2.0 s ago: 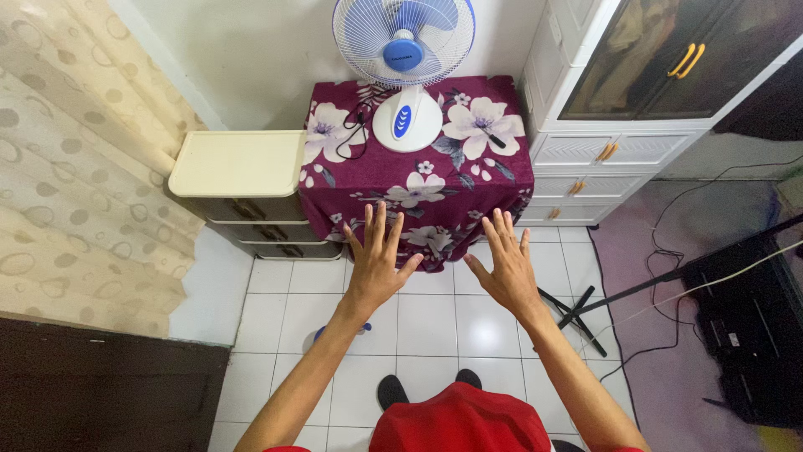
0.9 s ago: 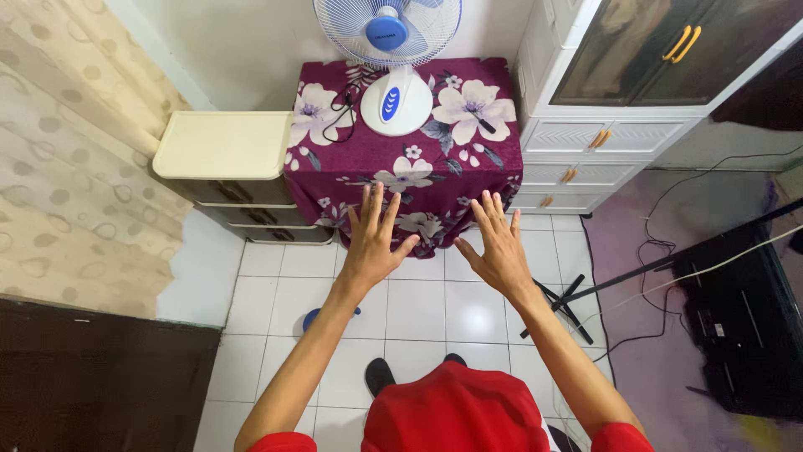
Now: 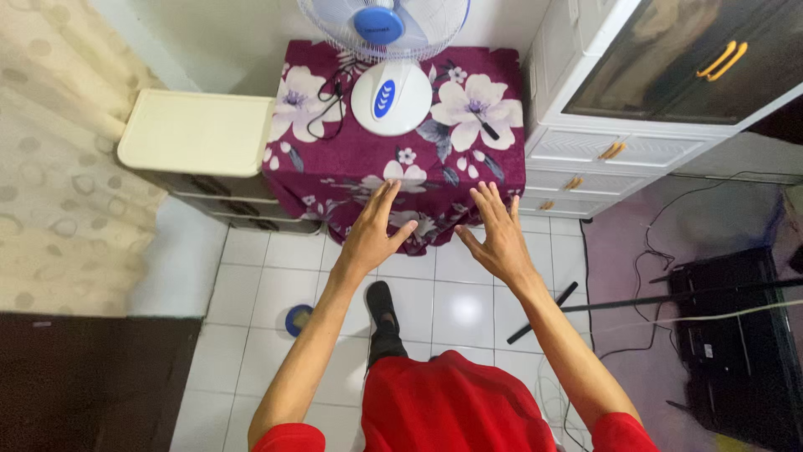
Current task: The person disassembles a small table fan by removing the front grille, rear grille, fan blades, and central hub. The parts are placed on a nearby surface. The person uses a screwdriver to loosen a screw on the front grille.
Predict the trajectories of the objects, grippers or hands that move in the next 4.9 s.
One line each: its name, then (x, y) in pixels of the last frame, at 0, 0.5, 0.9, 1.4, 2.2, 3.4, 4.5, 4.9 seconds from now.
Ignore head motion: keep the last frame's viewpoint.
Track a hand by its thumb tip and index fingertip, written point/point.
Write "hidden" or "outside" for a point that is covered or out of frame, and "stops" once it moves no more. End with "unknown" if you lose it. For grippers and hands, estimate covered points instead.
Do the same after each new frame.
white and blue table fan: (385, 40) (385, 40) (385, 40) (386, 21) (381, 16) (374, 10) (370, 25) (365, 9)
left hand: (414, 224)/(395, 179) (382, 101)/(368, 55) (372, 20)/outside (359, 7)/outside outside outside outside outside
right hand: (456, 230)/(472, 188) (423, 113)/(443, 74) (427, 24)/outside (421, 18)/outside (359, 17)/outside (409, 25)/(409, 29) (419, 22)/(404, 41) (428, 29)/(399, 36)

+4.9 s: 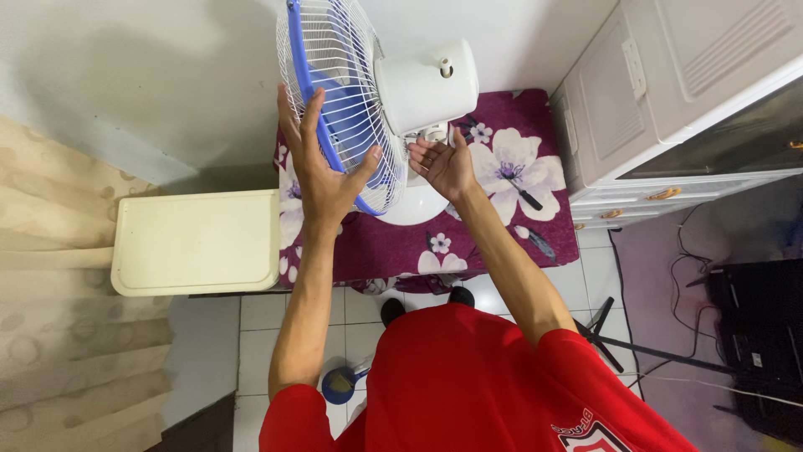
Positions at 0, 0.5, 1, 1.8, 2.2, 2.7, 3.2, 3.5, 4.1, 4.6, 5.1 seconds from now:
right hand: (458, 131)/(421, 144) (453, 125)/(424, 141) (447, 130)/(426, 148) (427, 139)/(434, 154) (427, 139)/(442, 147) (431, 140)/(434, 145) (444, 128)/(431, 141) (439, 128)/(436, 144) (430, 142)/(440, 142) (438, 134)/(436, 145) (446, 136)/(431, 155)

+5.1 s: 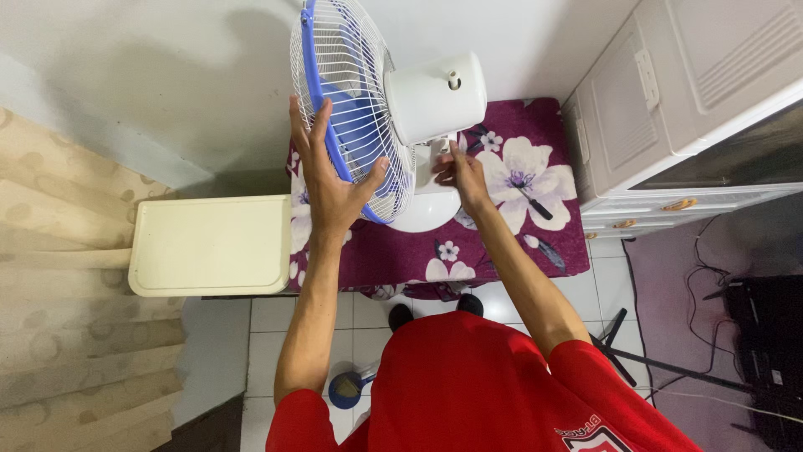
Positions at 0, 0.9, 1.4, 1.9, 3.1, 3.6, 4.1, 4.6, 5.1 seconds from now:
white and blue table fan: (379, 114) (381, 113) (381, 114) (379, 115) (394, 115) (424, 109) (430, 110) (426, 111) (401, 107)
left hand: (388, 159)/(324, 105) (389, 158)/(308, 101) (391, 158)/(309, 99) (389, 159)/(310, 97) (411, 204)/(325, 159) (422, 178)/(366, 130) (429, 199)/(371, 144) (417, 201)/(367, 144) (392, 192)/(334, 127)
right hand: (455, 144)/(439, 162) (457, 144)/(445, 162) (440, 149)/(455, 161) (475, 124)/(487, 126) (476, 101)/(490, 68) (502, 106)/(506, 81) (507, 108)/(507, 87) (502, 131)/(492, 122) (428, 147)/(438, 145)

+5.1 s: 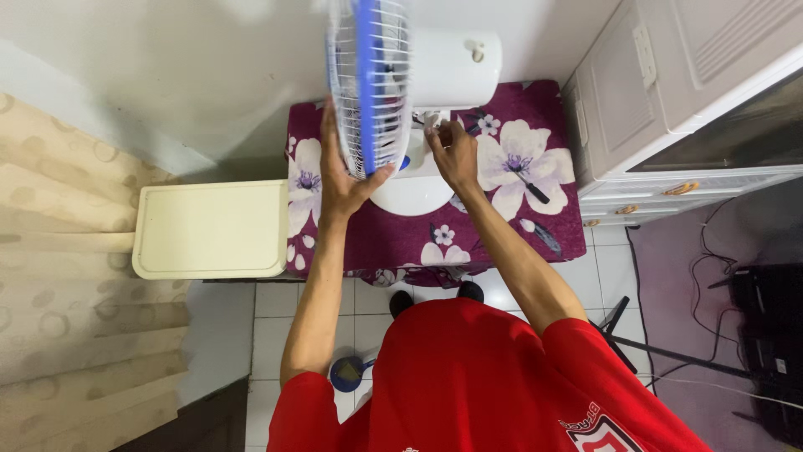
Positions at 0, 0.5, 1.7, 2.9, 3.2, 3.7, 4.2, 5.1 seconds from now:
left hand: (393, 169)/(334, 103) (374, 171)/(325, 111) (373, 167)/(334, 107) (406, 155)/(342, 113) (403, 153)/(340, 113) (401, 156)/(339, 117) (401, 156)/(341, 117) (404, 160)/(344, 123)
right hand: (430, 128)/(440, 126) (472, 113)/(505, 97) (484, 96)/(509, 59) (443, 125)/(420, 132) (436, 128)/(440, 140) (439, 129)/(418, 139) (418, 133)/(443, 131) (440, 134)/(441, 144)

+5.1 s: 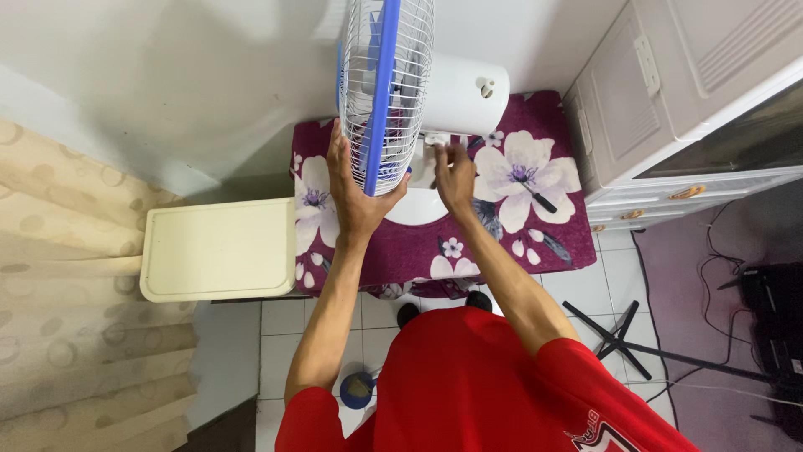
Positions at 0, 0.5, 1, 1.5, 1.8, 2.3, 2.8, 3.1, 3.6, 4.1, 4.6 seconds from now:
white and blue table fan: (408, 99) (408, 98) (408, 98) (408, 100) (412, 85) (416, 67) (415, 71) (410, 75) (408, 83) (408, 91) (412, 94)
left hand: (406, 175)/(346, 144) (406, 174)/(345, 141) (407, 173)/(346, 142) (402, 174)/(341, 138) (413, 147)/(349, 98) (421, 118)/(358, 61) (421, 124)/(356, 73) (419, 134)/(353, 94) (416, 148)/(350, 112) (350, 140)/(345, 114) (348, 123)/(341, 103)
right hand: (440, 147)/(442, 156) (420, 144)/(448, 132) (437, 136)/(426, 159) (445, 142)/(428, 159) (436, 142)/(450, 143) (428, 118)/(447, 102) (431, 115)/(445, 119) (431, 110)/(437, 127) (435, 121)/(427, 135) (380, 198)/(427, 143) (379, 184)/(451, 131)

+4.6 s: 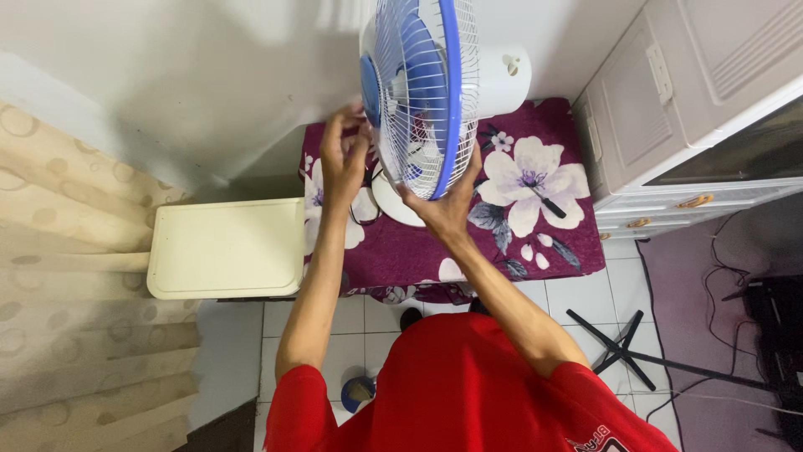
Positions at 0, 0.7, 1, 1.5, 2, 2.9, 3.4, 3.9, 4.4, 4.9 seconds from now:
white and blue table fan: (434, 98) (456, 95) (462, 94) (468, 106) (449, 97) (438, 103) (438, 116) (438, 116) (434, 125) (427, 127)
left hand: (369, 126)/(362, 106) (369, 67)/(358, 47) (378, 68)/(358, 42) (383, 104)/(355, 79) (382, 142)/(339, 130) (361, 157)/(328, 115) (409, 192)/(392, 169) (405, 225)/(385, 213) (401, 228)/(379, 210) (394, 199)/(385, 189)
right hand: (399, 187)/(472, 136) (506, 172)/(538, 106) (513, 168)/(554, 108) (572, 149)/(581, 119) (581, 76)/(576, 65) (537, 114)/(545, 107) (453, 194)/(468, 172) (445, 247)/(455, 213) (451, 226)/(457, 201) (445, 222)/(458, 194)

